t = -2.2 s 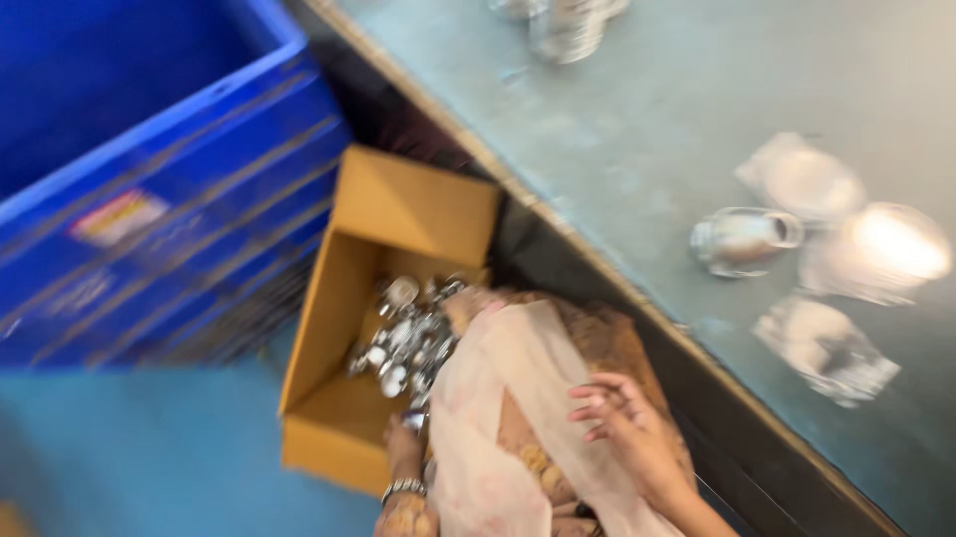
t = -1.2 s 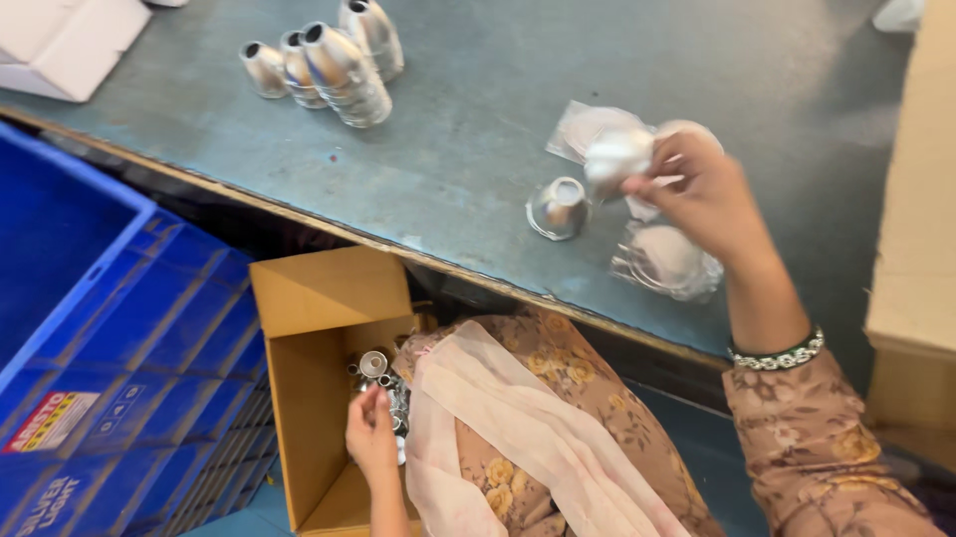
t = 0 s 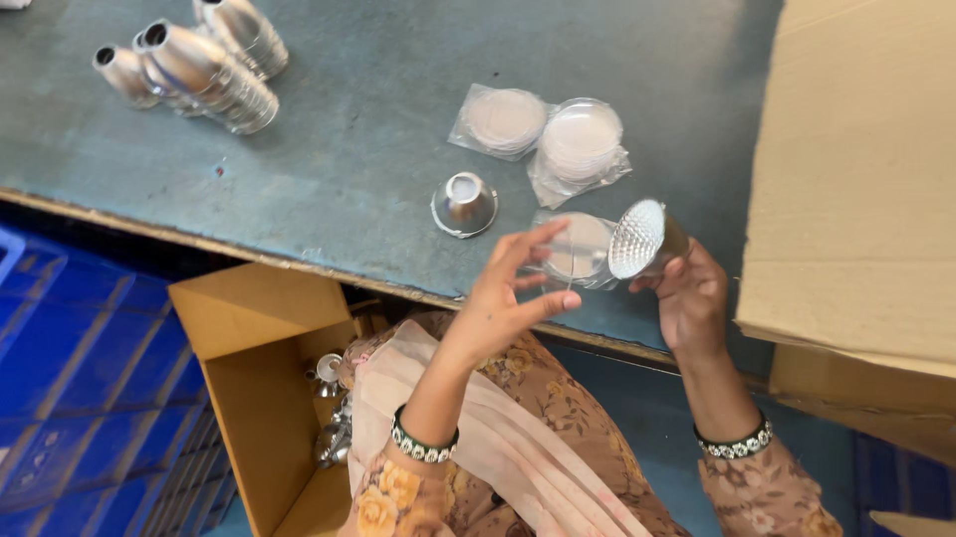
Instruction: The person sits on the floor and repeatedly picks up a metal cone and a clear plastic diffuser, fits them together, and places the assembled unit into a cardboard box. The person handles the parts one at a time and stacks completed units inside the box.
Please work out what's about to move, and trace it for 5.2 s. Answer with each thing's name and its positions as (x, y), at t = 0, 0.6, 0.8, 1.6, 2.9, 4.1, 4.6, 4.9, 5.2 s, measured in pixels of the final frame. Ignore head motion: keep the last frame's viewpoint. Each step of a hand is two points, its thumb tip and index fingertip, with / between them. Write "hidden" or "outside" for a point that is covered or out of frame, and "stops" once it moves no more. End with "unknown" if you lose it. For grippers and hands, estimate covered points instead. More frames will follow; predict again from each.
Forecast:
silver metal reflector cone: (645, 240) (517, 350) (510, 365) (500, 372) (498, 379) (485, 387) (392, 362) (318, 455) hidden
clear plastic diffuser disc: (550, 268) (494, 354) (490, 369) (481, 377) (509, 397) (491, 402) (395, 364) (317, 455) hidden
left hand: (575, 306)/(564, 223) (502, 414)/(487, 330) (496, 426)/(482, 338) (494, 431)/(474, 344) (509, 401)/(476, 367) (477, 405)/(468, 373) (374, 373)/(368, 356) (328, 448)/(310, 455) (360, 459)/(331, 475)
right hand: (678, 259)/(656, 237) (531, 392)/(532, 328) (527, 406)/(524, 339) (517, 417)/(513, 345) (505, 407)/(508, 381) (496, 397)/(500, 365) (467, 410)/(479, 329) (561, 311)/(572, 279) (570, 285)/(577, 274)

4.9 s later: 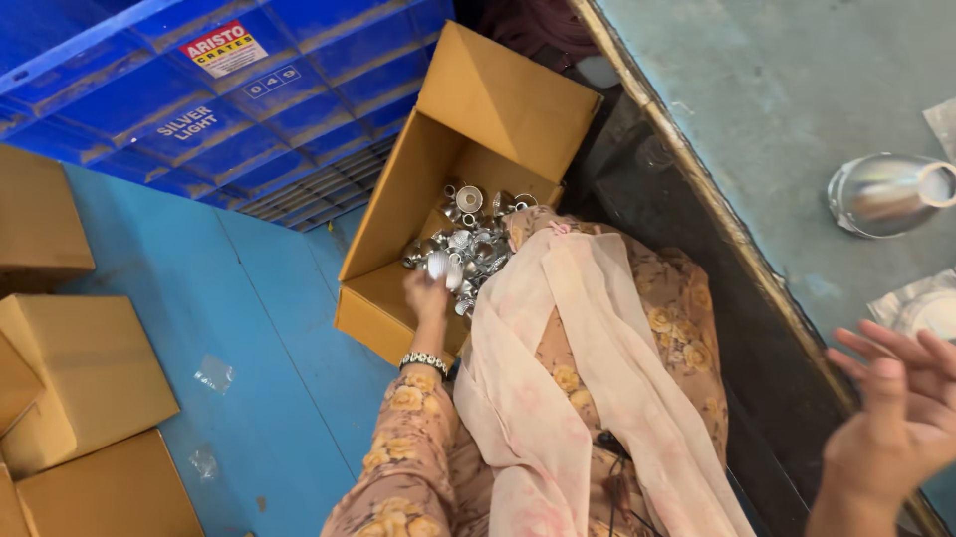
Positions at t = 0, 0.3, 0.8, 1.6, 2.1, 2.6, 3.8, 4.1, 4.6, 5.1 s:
silver metal reflector cone: (889, 194) (889, 194) (902, 176) outside outside outside outside outside outside (906, 381)
clear plastic diffuser disc: hidden hidden hidden outside outside outside outside outside (916, 330) (843, 354)
left hand: (446, 272)/(427, 265) (453, 298)/(421, 290) (487, 271)/(479, 257) (874, 356)/(908, 309) (933, 359)/outside outside outside outside (942, 340)/(955, 277) (831, 390)/(867, 312)
right hand: (882, 368)/(915, 349) (900, 350)/(920, 348) (864, 195)/(948, 180) outside outside outside outside outside outside (843, 417)/(942, 372)

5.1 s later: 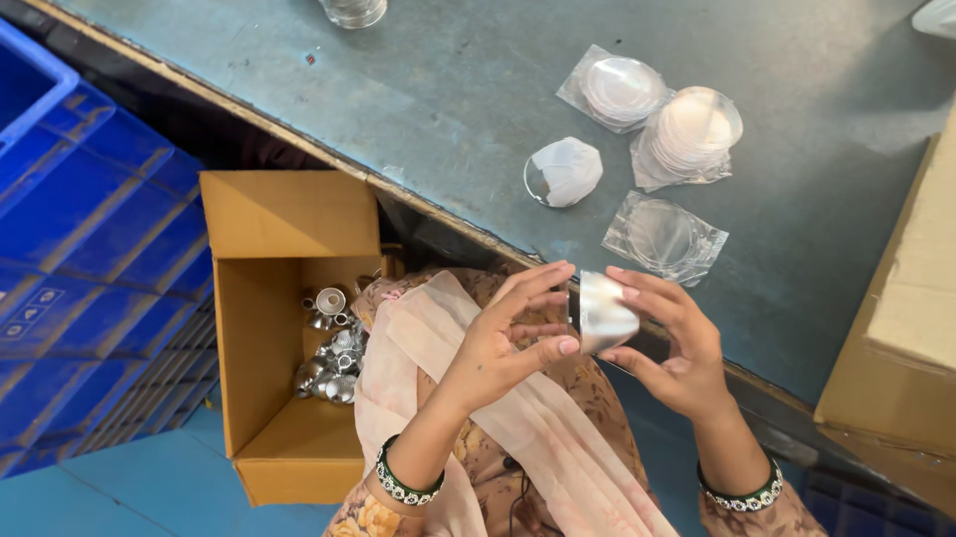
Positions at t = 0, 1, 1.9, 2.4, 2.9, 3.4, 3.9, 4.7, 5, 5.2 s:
silver metal reflector cone: (606, 312) (587, 331) (577, 335) (583, 353) (586, 359) (569, 332) (535, 336) (369, 412) hidden hidden
clear plastic diffuser disc: (574, 310) (561, 332) (575, 343) (590, 365) (590, 371) (571, 343) (539, 354) (371, 414) hidden hidden
left hand: (570, 345)/(567, 272) (562, 364)/(561, 287) (587, 374)/(562, 302) (590, 383)/(567, 329) (593, 389)/(564, 333) (569, 360)/(544, 304) (554, 359)/(543, 320) (365, 406)/(350, 403) (363, 391)/(356, 383) (354, 354)/(347, 348)
right hand: (602, 356)/(624, 292) (586, 375)/(600, 309) (575, 348)/(593, 308) (591, 374)/(585, 340) (592, 375)/(586, 341) (595, 337)/(588, 310) (562, 351)/(558, 323) (538, 339)/(533, 331) (592, 249)/(591, 249) (598, 183)/(625, 141)

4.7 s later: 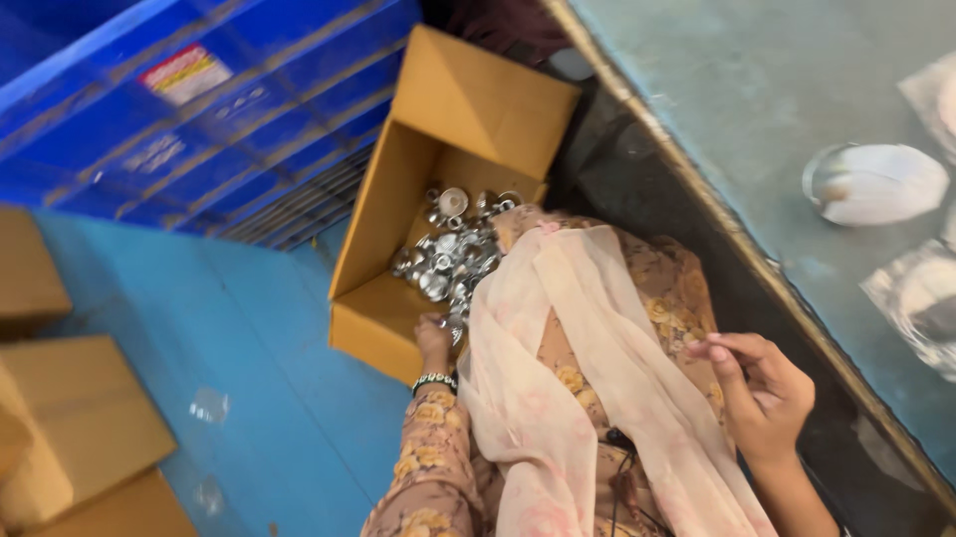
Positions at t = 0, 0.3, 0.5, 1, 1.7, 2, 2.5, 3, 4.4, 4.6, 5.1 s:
white tissue paper: (884, 183) (884, 183) (884, 183) outside (670, 341) (657, 344) (663, 366) (718, 358) outside hidden hidden
left hand: (445, 317)/(433, 308) (449, 303)/(445, 293) (462, 268)/(457, 260) (556, 230)/(553, 218) (652, 328)/(668, 322) (643, 346)/(654, 333) (658, 368)/(660, 349) (641, 356)/(646, 353) (701, 262)/(704, 248) (825, 305)/(829, 285) (844, 276)/(908, 162)
right hand: (716, 349)/(712, 338) (859, 287)/(852, 285) (929, 216)/outside outside (699, 345)/(671, 327) (673, 356)/(669, 323) (663, 379)/(660, 347) (725, 353)/(708, 335) outside unknown

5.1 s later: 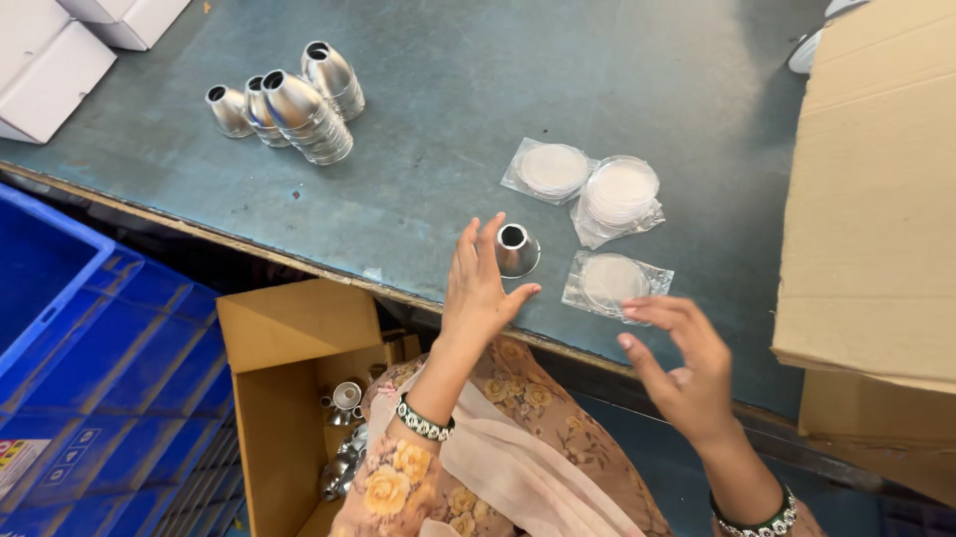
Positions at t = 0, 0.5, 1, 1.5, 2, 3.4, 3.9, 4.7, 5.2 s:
silver metal reflector cone: (514, 249) (613, 334) (611, 318) (609, 331) (597, 329) (596, 329) (617, 339) hidden hidden
tall stack of metal cones: (308, 119) (308, 119) (308, 119) (352, 110) (483, 120) (499, 124) stops
medium stack of metal cones: (333, 81) (333, 81) (333, 81) (333, 81) (333, 81) (435, 182) (462, 178) stops
silver metal reflector cone: (229, 110) (229, 110) (229, 110) (229, 110) (229, 110) (229, 110) (229, 110) (233, 90) (224, 88)
left hand: (536, 289)/(497, 214) (569, 307)/(595, 306) (351, 153)/(267, 147) (389, 116)/(315, 93) (517, 137)/(454, 93) (464, 207)/(408, 147) (346, 139)/(246, 105) (269, 127)/(217, 81) (259, 121)/(202, 73)
right hand: (623, 336)/(631, 315) (576, 389)/(644, 299) (579, 345)/(621, 276) (577, 356)/(619, 284) (565, 354)/(605, 281) (563, 352)/(601, 281) (588, 363)/(620, 291) unknown

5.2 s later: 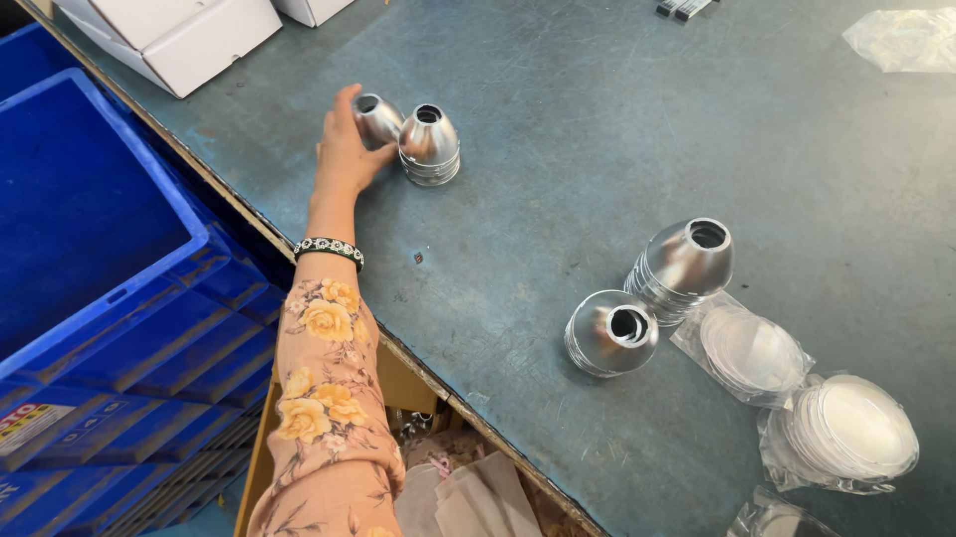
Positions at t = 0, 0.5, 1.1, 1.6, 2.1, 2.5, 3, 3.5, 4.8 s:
short stack of metal cones: (429, 146) (429, 146) (441, 154) (596, 436) (665, 507) stops
silver metal reflector cone: (376, 121) (418, 96) (438, 134) (595, 430) (681, 504) stops
left hand: (393, 151)/(355, 88) (433, 134)/(388, 60) (459, 182)/(412, 93) (592, 463)/(553, 354) outside/(755, 533) outside/(801, 494) outside/(772, 533) outside outside

